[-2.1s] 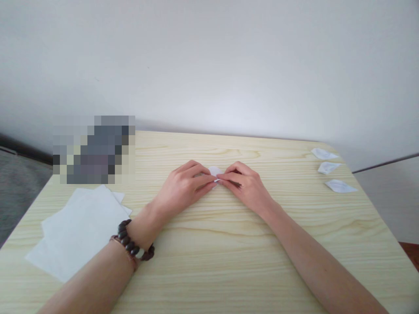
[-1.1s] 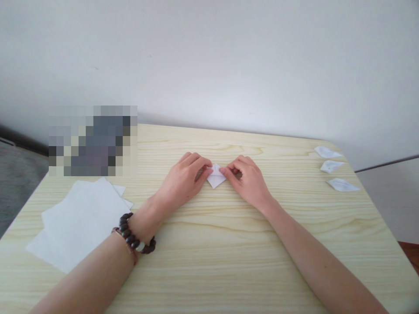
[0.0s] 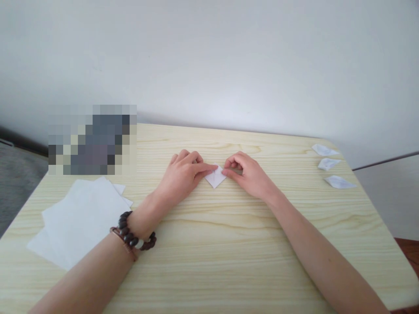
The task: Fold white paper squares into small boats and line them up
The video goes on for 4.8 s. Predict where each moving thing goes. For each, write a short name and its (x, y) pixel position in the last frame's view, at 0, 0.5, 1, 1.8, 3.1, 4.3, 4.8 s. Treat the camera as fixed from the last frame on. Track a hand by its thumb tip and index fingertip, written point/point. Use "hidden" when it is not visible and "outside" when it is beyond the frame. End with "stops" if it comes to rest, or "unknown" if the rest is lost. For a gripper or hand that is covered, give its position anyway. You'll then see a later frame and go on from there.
right hand: (223, 171)/(225, 170) (223, 171)/(225, 171) (225, 171)/(221, 173) (234, 173)/(221, 178) (226, 177)/(220, 173) (229, 172)/(220, 170) (228, 176)/(220, 175)

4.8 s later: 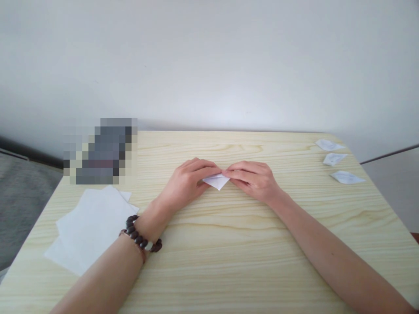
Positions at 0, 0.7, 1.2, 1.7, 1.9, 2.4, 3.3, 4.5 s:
folded white paper piece: (218, 181) (219, 171) (222, 173) (221, 176) (221, 179) (219, 181) (219, 178) (219, 174)
left hand: (212, 177)/(221, 173) (221, 179)/(216, 178) (215, 174)/(219, 171) (214, 175)/(216, 171) (214, 175)/(214, 175) (209, 178)/(215, 179) (219, 181)/(210, 179) (220, 176)/(220, 169)
right hand: (231, 177)/(223, 177) (232, 174)/(227, 177) (232, 171)/(235, 180) (226, 175)/(224, 173) (227, 175)/(225, 175) (232, 177)/(222, 181) (234, 175)/(223, 179) (228, 177)/(226, 177)

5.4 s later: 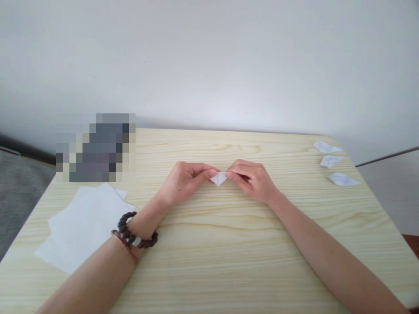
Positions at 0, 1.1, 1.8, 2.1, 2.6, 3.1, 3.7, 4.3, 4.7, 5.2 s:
folded white paper piece: (219, 178) (218, 174) (218, 177) (219, 182) (218, 184) (224, 186) (217, 184) (215, 181) (215, 180) (217, 177)
left hand: (218, 173)/(220, 175) (221, 178)/(219, 175) (220, 181)/(213, 188) (218, 177)/(208, 192) (217, 175)/(213, 184) (219, 179)/(200, 192) (223, 190)/(217, 193) (223, 188)/(219, 185) (221, 185)/(207, 193) (221, 185)/(210, 193)
right hand: (227, 176)/(227, 181) (227, 180)/(229, 184) (225, 183)/(223, 187) (224, 187)/(231, 192) (226, 185)/(235, 192) (229, 179)/(242, 188) (226, 185)/(232, 187) (226, 185)/(229, 190) (225, 183)/(228, 189) (228, 178)/(231, 186)

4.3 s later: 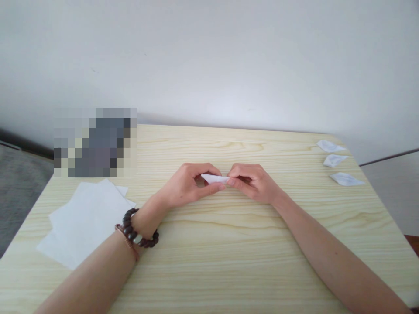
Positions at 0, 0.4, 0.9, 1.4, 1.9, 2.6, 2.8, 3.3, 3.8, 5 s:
folded white paper piece: (216, 179) (216, 178) (219, 175) (222, 183) (220, 183) (219, 170) (221, 174) (222, 176) (220, 179) (218, 172)
left hand: (225, 186)/(220, 183) (223, 183)/(209, 191) (223, 184)/(211, 191) (220, 174)/(204, 188) (219, 175)/(204, 190) (222, 169)/(217, 174) (224, 174)/(224, 171) (224, 175)/(226, 171) (223, 176)/(224, 172) (214, 173)/(209, 184)
right hand: (228, 183)/(231, 188) (227, 181)/(229, 187) (230, 177)/(233, 184) (231, 183)/(241, 191) (228, 181)/(234, 189) (224, 183)/(230, 187) (221, 192)/(229, 189) (225, 183)/(229, 187) (226, 181)/(230, 188) (224, 176)/(226, 183)

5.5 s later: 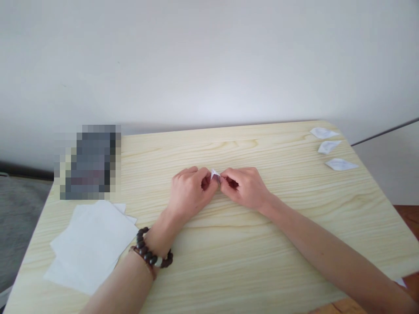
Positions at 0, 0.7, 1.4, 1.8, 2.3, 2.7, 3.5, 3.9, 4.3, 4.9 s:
folded white paper piece: (215, 176) (217, 176) (219, 179) (217, 178) (224, 175) (220, 171) (221, 173) (219, 174) (218, 172) (217, 171)
left hand: (212, 176)/(205, 188) (211, 177)/(206, 185) (213, 177)/(205, 193) (214, 179)/(204, 193) (222, 184)/(215, 167) (213, 180)/(213, 160) (217, 183)/(221, 164) (225, 182)/(219, 168) (221, 176)/(220, 165) (219, 176)/(221, 167)
right hand: (221, 179)/(223, 184) (224, 176)/(225, 180) (224, 178)/(227, 185) (225, 179)/(228, 186) (223, 175)/(235, 188) (225, 174)/(222, 177) (223, 176)/(227, 180) (222, 176)/(227, 179) (225, 174)/(227, 179) (223, 176)/(222, 171)

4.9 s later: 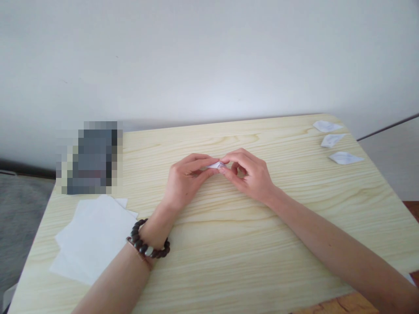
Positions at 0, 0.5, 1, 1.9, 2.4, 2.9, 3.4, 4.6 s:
folded white paper piece: (217, 165) (223, 168) (219, 170) (219, 172) (222, 172) (221, 172) (215, 167) (213, 165)
left hand: (218, 170)/(220, 162) (224, 175)/(221, 156) (217, 174)/(220, 161) (211, 171)/(207, 184) (213, 175)/(210, 187) (218, 169)/(221, 162) (220, 168)/(212, 165) (218, 168)/(214, 161)
right hand: (223, 170)/(222, 165) (228, 169)/(226, 168) (224, 173)/(222, 171) (224, 169)/(230, 180) (222, 170)/(230, 181) (222, 170)/(231, 177) (229, 171)/(224, 165) (228, 167)/(222, 163)

